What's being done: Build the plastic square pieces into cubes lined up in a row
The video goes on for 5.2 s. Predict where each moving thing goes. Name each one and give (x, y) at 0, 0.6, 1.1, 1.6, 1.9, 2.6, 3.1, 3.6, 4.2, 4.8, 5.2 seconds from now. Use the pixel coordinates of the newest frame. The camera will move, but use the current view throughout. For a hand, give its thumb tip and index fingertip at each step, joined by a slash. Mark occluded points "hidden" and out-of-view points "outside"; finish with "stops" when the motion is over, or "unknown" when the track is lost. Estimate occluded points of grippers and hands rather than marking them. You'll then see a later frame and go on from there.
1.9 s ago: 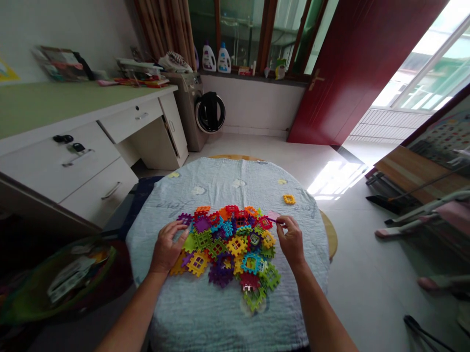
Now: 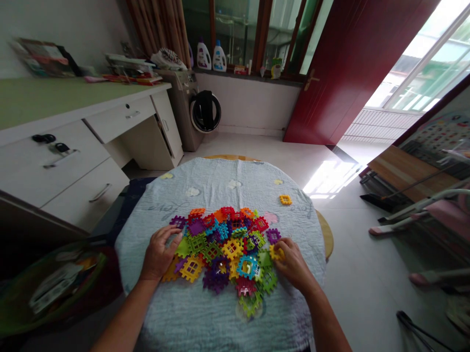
thin blue square piece: hidden hidden (243, 231) (251, 235) (255, 237) (260, 228) (260, 227) (260, 227) (260, 227) hidden hidden
blue square frame block: (248, 267) (248, 267) (248, 267) (248, 267) (248, 267) (248, 267) (254, 262) (273, 242) (274, 236) (259, 226) (266, 216)
left hand: (180, 236)/(180, 233) (181, 236)/(180, 233) (181, 237)/(181, 234) (180, 237)/(181, 233) (181, 237)/(182, 233) (180, 236)/(181, 233) (180, 236)/(180, 233) (181, 237)/(180, 233) (183, 236)/(181, 231) (177, 226)/(177, 224) (176, 217)/(175, 216)
right hand: (279, 260)/(274, 253) (279, 261)/(274, 249) (244, 236)/(236, 228) (254, 242)/(250, 238) (259, 246)/(256, 243) (266, 234)/(263, 229) (256, 263)/(252, 265) (276, 239)/(277, 235) (277, 244)/(272, 230) (265, 235)/(256, 227) (268, 223)/(263, 212)

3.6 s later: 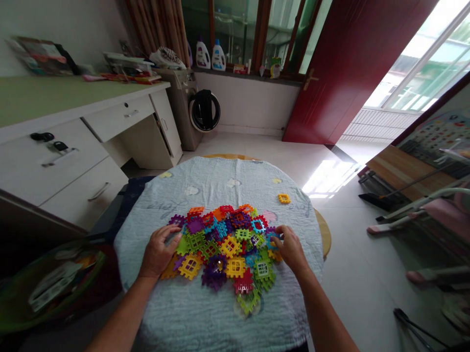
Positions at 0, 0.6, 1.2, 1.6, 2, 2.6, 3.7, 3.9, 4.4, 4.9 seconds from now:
blue square frame block: (271, 240) (273, 234) (258, 224) (264, 214) (269, 197) (276, 189) (270, 197) stops
left hand: (180, 234)/(179, 231) (182, 234)/(180, 229) (176, 223)/(176, 222) (175, 215)/(174, 215) (174, 217)/(173, 217) stops
right hand: (274, 237)/(275, 233) (275, 242)/(270, 229) (264, 233)/(255, 225) (267, 222)/(262, 210) (272, 205)/(268, 194) (277, 196)/(273, 187) (286, 205)/(285, 198) (280, 222)/(278, 218) (280, 223)/(277, 220) (250, 215)/(238, 204)

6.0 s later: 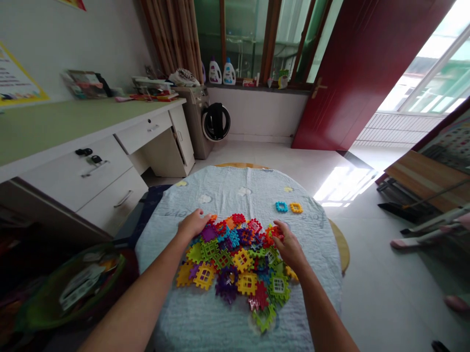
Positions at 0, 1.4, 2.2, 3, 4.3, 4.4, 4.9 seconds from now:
orange square frame block: (212, 219) (234, 240) (246, 230) (264, 205) stops
left hand: (209, 215)/(202, 215) (232, 234)/(234, 231) (226, 238)/(224, 231) (191, 242)/(189, 236) stops
right hand: (275, 237)/(272, 223) (237, 251)/(228, 232) (249, 236)/(243, 220) (266, 212)/(262, 205) (267, 211)/(263, 202) (267, 211)/(264, 197) (283, 244)/(281, 233)

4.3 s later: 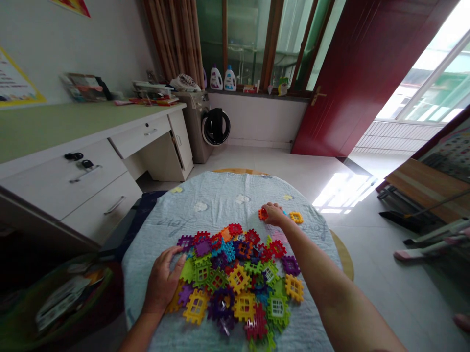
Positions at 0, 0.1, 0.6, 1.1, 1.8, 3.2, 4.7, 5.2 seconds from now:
red square frame block: (277, 249) (277, 249) (278, 249) (287, 242) (296, 252) (295, 249) (259, 217) (244, 213)
right hand: (266, 221)/(262, 210) (266, 221)/(263, 205) (283, 258)/(281, 246) (291, 247)/(285, 242) (264, 257)/(264, 245) (291, 253)/(295, 245) (259, 227)/(259, 214) (246, 221)/(244, 211)

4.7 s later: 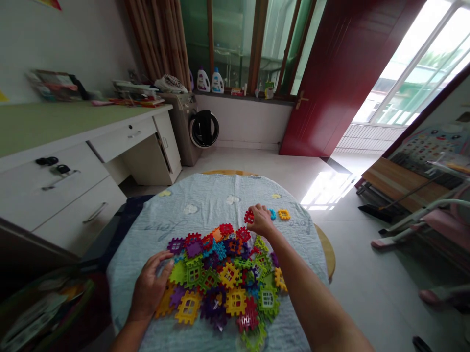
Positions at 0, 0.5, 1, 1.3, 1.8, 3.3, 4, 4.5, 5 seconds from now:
red square frame block: (249, 216) (235, 213) stops
left hand: (171, 262)/(171, 257) (171, 262)/(172, 258) (171, 262)/(171, 258) (171, 263)/(171, 259) (171, 263)/(171, 259) (196, 262)/(200, 246) (169, 247)/(171, 249) (174, 241)/(173, 237) (172, 247)/(174, 244)
right hand: (249, 226)/(249, 213) (236, 221)/(235, 211) (238, 219)/(235, 203) (254, 220)/(250, 207) (252, 219)/(249, 211) (265, 244)/(260, 241) (282, 244)/(281, 245) stops

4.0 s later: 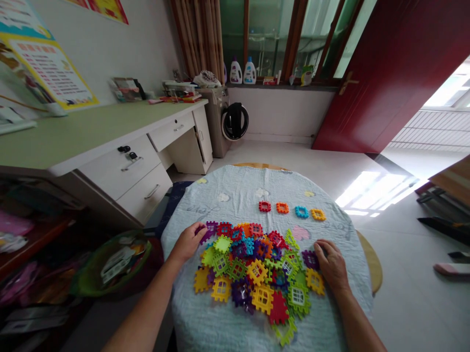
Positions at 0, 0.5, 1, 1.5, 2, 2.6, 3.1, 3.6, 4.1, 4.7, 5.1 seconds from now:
purple square frame block: (210, 229) (210, 229) (210, 233) (201, 237) (200, 234) (202, 236) (235, 203) (247, 203) stops
left hand: (207, 228)/(208, 230) (210, 223)/(209, 220) (208, 228)/(210, 226) (198, 233)/(201, 232) (201, 245)/(204, 226) (202, 246)/(205, 235) (237, 212)/(236, 201) (246, 212)/(248, 203) (244, 211)/(246, 192) (215, 237)/(219, 228) (217, 241)/(218, 233)

